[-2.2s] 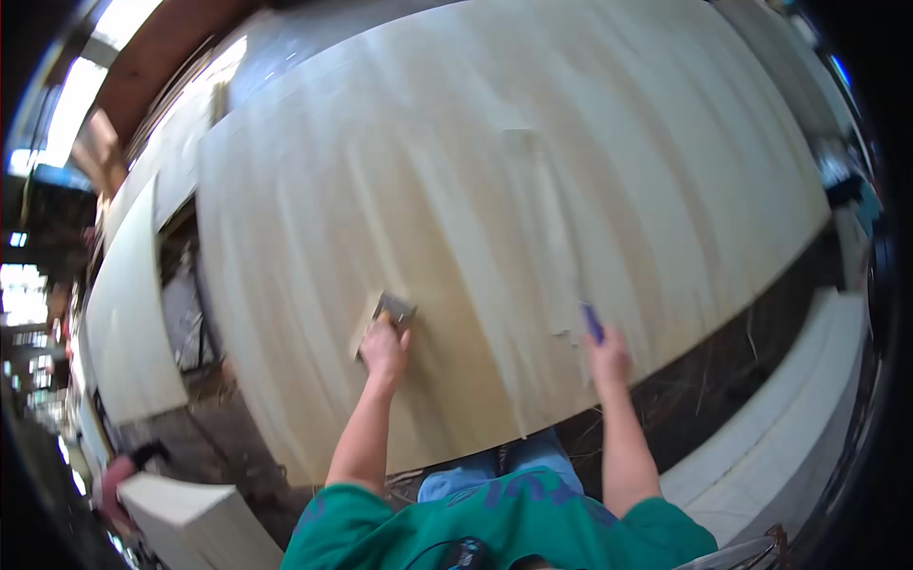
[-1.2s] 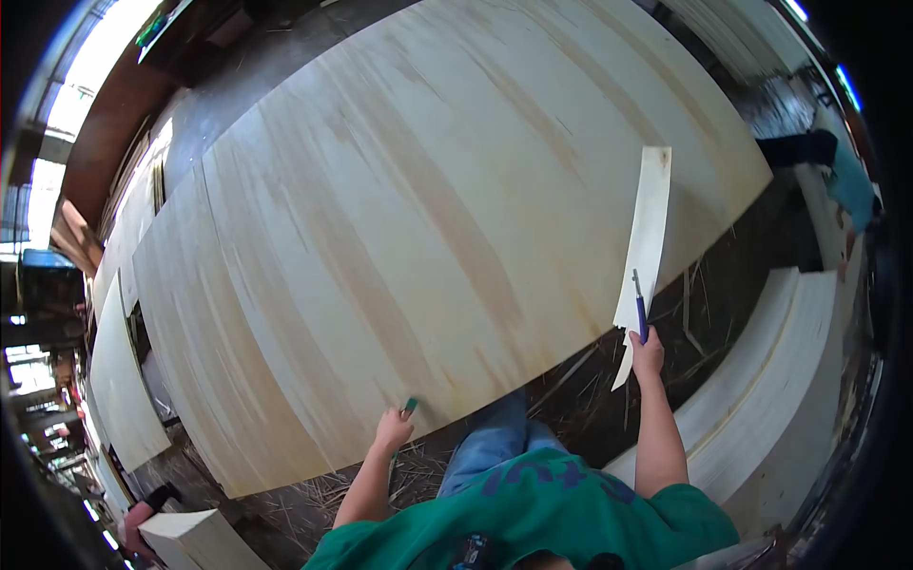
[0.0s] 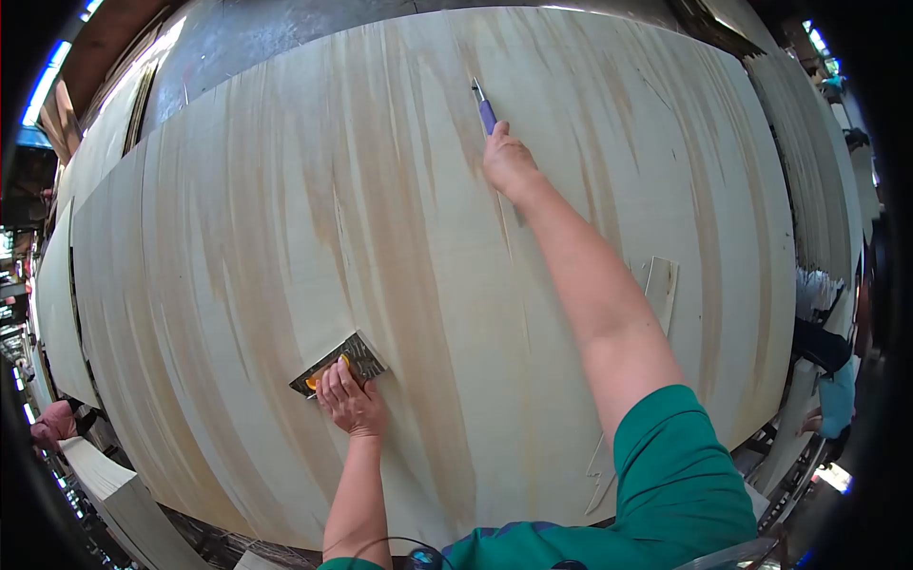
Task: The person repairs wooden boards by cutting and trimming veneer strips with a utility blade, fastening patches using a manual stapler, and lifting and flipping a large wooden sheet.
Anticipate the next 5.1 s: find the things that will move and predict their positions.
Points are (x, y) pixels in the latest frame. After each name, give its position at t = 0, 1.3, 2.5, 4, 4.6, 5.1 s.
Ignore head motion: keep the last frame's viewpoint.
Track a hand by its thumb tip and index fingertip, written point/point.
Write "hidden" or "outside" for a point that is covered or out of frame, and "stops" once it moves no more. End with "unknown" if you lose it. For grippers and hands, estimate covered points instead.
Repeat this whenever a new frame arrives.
purple-handled utility knife: (489, 120) (515, 229) (410, 239) (407, 199) (427, 277) (494, 163)
left hand: (371, 375)/(338, 360) (357, 380)/(337, 358) stops
right hand: (489, 138)/(500, 137) (513, 252)/(526, 249) (423, 231)/(437, 231) (414, 182)/(429, 181) (436, 252)/(446, 255) (490, 181)/(511, 179)

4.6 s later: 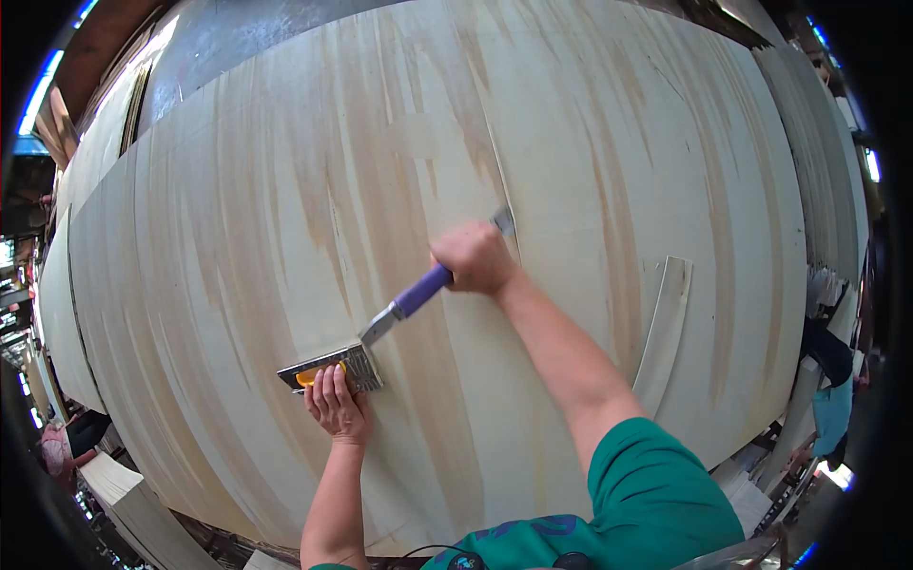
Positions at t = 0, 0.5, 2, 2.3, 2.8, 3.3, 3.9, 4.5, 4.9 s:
purple-handled utility knife: (429, 284) (500, 158) (389, 125) (386, 136) (470, 93) (501, 488) (537, 367) (533, 363) (542, 405)
left hand: (358, 388)/(337, 367) (358, 388)/(337, 367) (355, 388)/(336, 368) (355, 388)/(337, 368) (356, 387)/(337, 368) (358, 387)/(337, 366) (362, 390)/(341, 372) (519, 371)/(538, 351) (529, 403)/(543, 399)
right hand: (438, 256)/(449, 260) (496, 178)/(518, 176) (396, 119)/(409, 120) (395, 128)/(400, 123) (469, 112)/(486, 118) (502, 481)/(500, 460) (535, 394)/(553, 362) (528, 393)/(549, 361) (539, 435)/(558, 404)

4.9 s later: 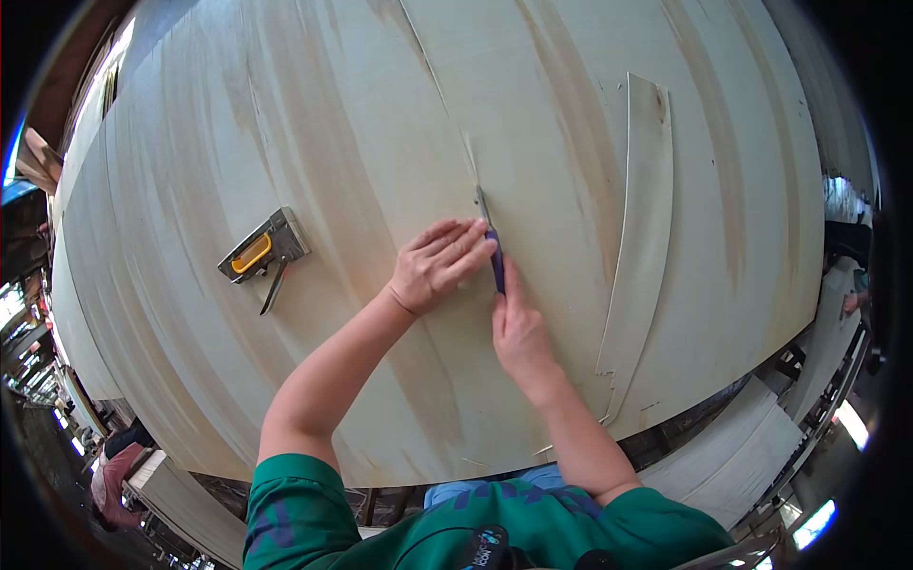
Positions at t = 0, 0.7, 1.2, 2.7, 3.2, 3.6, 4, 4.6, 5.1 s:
metal stapler with yellow grip: (264, 248) (264, 248) (268, 253) (616, 460) (743, 320) (747, 193) (754, 186) stops
purple-handled utility knife: (495, 258) (504, 65) (651, 388) (702, 447) (792, 356) (804, 176) (777, 60) (785, 90) (795, 128)
long veneer strip: (643, 249) (643, 249) (643, 249) (681, 374) (774, 278) (737, 173) stops
left hand: (473, 253)/(489, 243) (371, 274)/(352, 245) (297, 270)/(266, 256) (610, 468)/(599, 458) (740, 333)/(729, 316) (738, 201)/(738, 183) (743, 196)/(741, 178) stops
right hand: (497, 301)/(516, 255) (479, 79)/(502, 76) (637, 404)/(633, 399) (700, 460)/(705, 452) (788, 370)/(791, 362) (806, 191)/(804, 184) (782, 73)/(780, 75) (789, 104)/(788, 105) (799, 141)/(797, 141)

